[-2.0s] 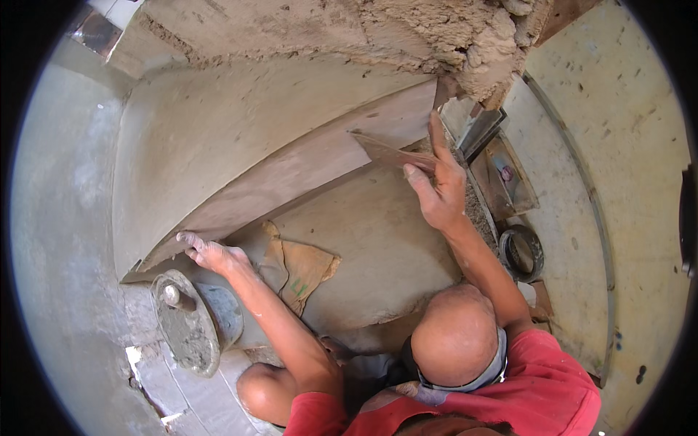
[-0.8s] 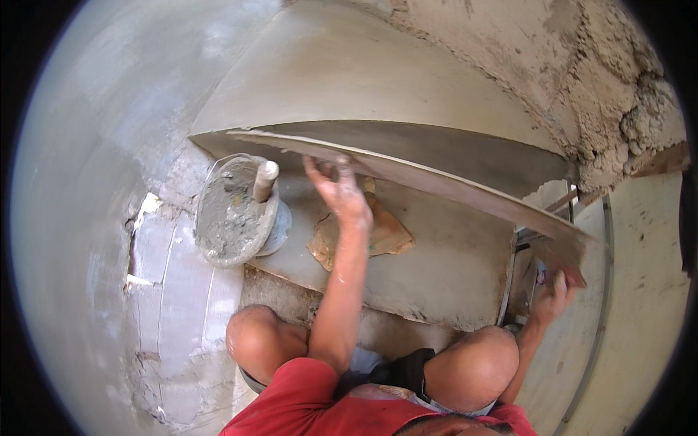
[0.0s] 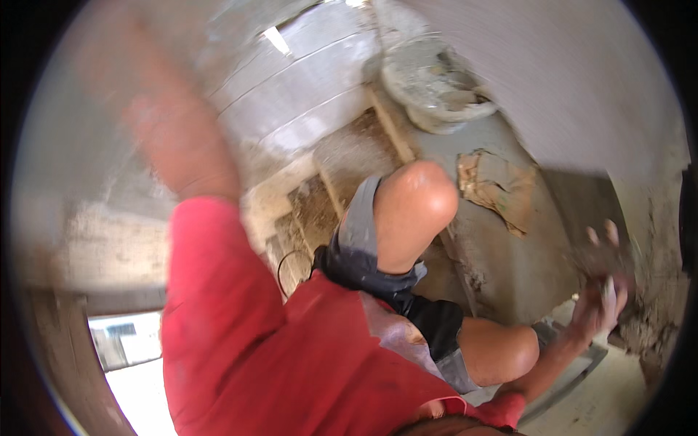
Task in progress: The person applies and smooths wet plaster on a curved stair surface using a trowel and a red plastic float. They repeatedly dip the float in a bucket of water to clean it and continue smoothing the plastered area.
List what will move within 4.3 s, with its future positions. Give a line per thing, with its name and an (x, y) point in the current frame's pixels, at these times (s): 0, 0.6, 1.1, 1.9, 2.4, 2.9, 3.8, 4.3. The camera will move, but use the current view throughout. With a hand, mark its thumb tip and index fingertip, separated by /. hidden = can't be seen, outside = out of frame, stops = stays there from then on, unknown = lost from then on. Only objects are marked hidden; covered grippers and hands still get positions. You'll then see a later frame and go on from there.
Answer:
long flat grey board: (388, 111) (202, 120) (280, 85) (279, 85) (281, 81) (283, 78) (277, 61) (281, 64)
red plastic float: (605, 262) (605, 210) (596, 144) (565, 115) (541, 201) (528, 224) (526, 196) (526, 196)
right hand: (606, 289)/(607, 266) (604, 229)/(603, 220) (597, 170)/(600, 165) (561, 149)/(571, 141) (539, 209)/(544, 207) (528, 230)/(536, 230) unknown

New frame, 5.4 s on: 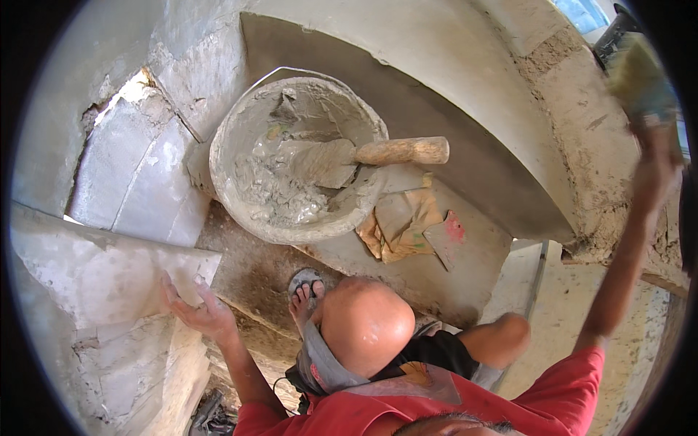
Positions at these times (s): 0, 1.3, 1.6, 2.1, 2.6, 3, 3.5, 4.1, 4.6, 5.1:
plaster bucket with trowel in it: (298, 158) (290, 157) (238, 138) (240, 132) stops
blue and yellow paintbrush: hidden (410, 117) (355, 95) (400, 147) (428, 153) (461, 165) (521, 201) (528, 225) (546, 259) (598, 239)
left hand: (194, 281)/(165, 274) (188, 166)/(199, 150) (145, 163)/(165, 141) (189, 223)/(204, 213) (286, 231)/(293, 222) (365, 173)/(356, 137) (359, 175)/(343, 138) (363, 190)/(351, 156) (360, 201)/(354, 166) (375, 204)/(366, 169)

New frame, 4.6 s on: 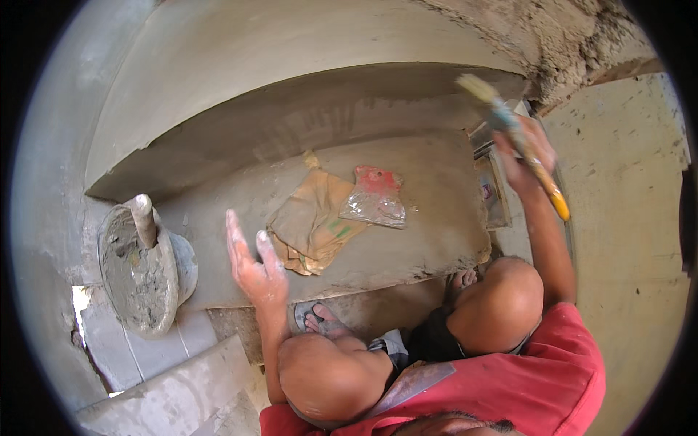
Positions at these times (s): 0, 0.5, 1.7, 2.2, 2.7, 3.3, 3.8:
red plastic float: (375, 197) (375, 197) (372, 183) (175, 135) (230, 101) (250, 90) hidden
blue and yellow paintbrush: (510, 131) (550, 59) outside stops
left hand: (257, 239)/(229, 217) (266, 234)/(236, 212) (261, 238)/(234, 219) (251, 247)/(227, 232) (251, 248)/(228, 233) (216, 193)/(183, 180) (238, 215)/(212, 191)
right hand: (504, 129)/(511, 120) (534, 72)/(532, 68) (389, 196)/(367, 174) (222, 163)/(191, 162) (276, 129)/(239, 122) (297, 129)/(256, 118) unknown

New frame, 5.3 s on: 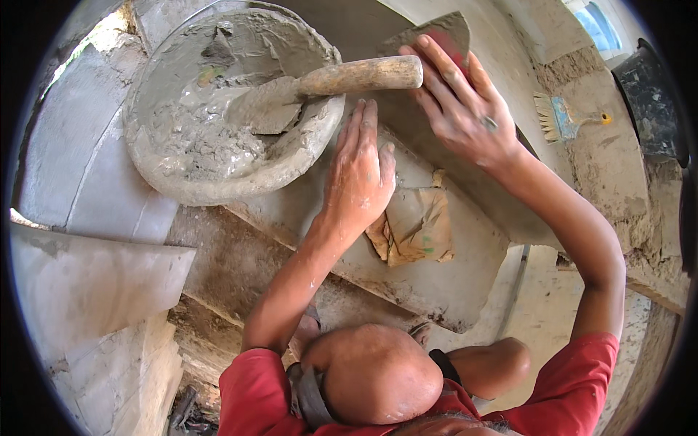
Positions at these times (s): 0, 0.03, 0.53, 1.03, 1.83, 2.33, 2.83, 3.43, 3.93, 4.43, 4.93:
red plastic float: (436, 44) (435, 44) (447, 36) (449, 54) (481, 140) (442, 61) (444, 49) (423, 16) (450, 27) (466, 37) (547, 66)
left hand: (385, 150)/(370, 106) (384, 146)/(367, 102) (385, 137)/(368, 95) (385, 134)/(369, 92) (434, 82)/(444, 46) (373, 116)/(355, 80) (403, 104)/(383, 65) (434, 104)/(412, 53) (448, 107)/(429, 56) (451, 108)/(431, 60) (461, 131)/(447, 81)
right hand: (442, 107)/(418, 71) (437, 103)/(414, 65) (447, 100)/(421, 62) (438, 117)/(421, 78) (472, 188)/(460, 157) (440, 112)/(426, 77) (479, 72)/(451, 43) (461, 26)/(434, 13) (495, 52)/(476, 34) (504, 60)/(488, 40) (573, 71)/(560, 55)

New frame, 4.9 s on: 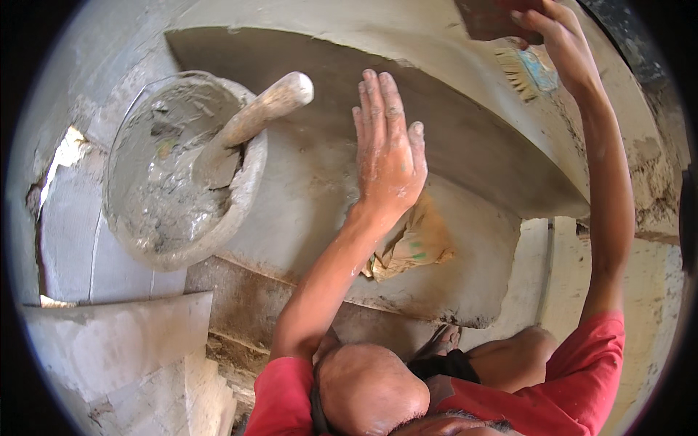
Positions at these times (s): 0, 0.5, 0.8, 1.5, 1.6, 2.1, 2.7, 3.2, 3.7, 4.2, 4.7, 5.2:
red plastic float: (496, 19) (451, 66) (460, 41) (491, 22) (491, 19) (191, 119) (195, 177) (463, 64) (459, 59) (519, 42) (416, 108) (447, 130)
left hand: (418, 126)/(383, 78) (407, 135)/(371, 85) (421, 137)/(395, 86) (423, 137)/(393, 84) (428, 139)/(399, 85) (416, 166)/(377, 116) (380, 189)/(337, 144) (397, 150)/(368, 102) (400, 140)/(370, 93) (387, 140)/(354, 96) (361, 152)/(323, 113) (362, 140)/(326, 102)
right hand: (526, 12)/outside (495, 82)/(462, 58) (500, 68)/(465, 38) (529, 49)/(503, 18) (531, 49)/(506, 19) (216, 50)/(223, 32) (176, 152)/(204, 147) (500, 93)/(476, 63) (507, 76)/(471, 49) (534, 64)/(527, 44) (432, 139)/(392, 129) (455, 164)/(430, 136)

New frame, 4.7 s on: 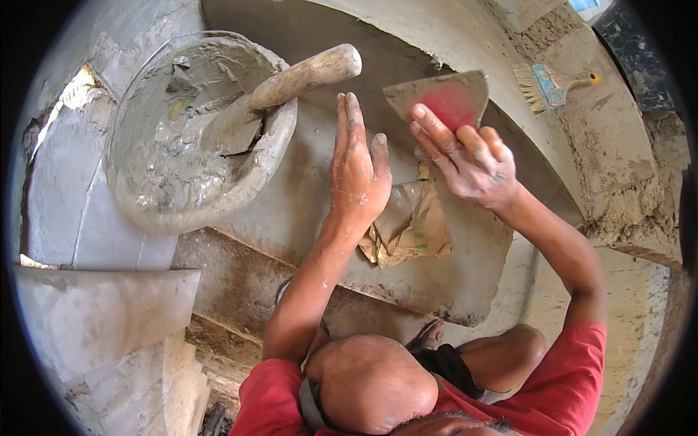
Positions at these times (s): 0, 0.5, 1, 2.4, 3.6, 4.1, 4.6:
red plastic float: (442, 102) (460, 130) (483, 147) (362, 104) (383, 60) (457, 46) hidden
left hand: (380, 138)/(348, 95) (383, 127)/(353, 85) (382, 115)/(350, 72) (383, 116)/(339, 97) (395, 84)/(359, 46) (454, 22)/outside unknown
right hand: (452, 133)/(417, 118) (464, 162)/(444, 133) (484, 171)/(464, 145) (440, 156)/(438, 124) (440, 143)/(432, 113) (503, 164)/(522, 148) unknown

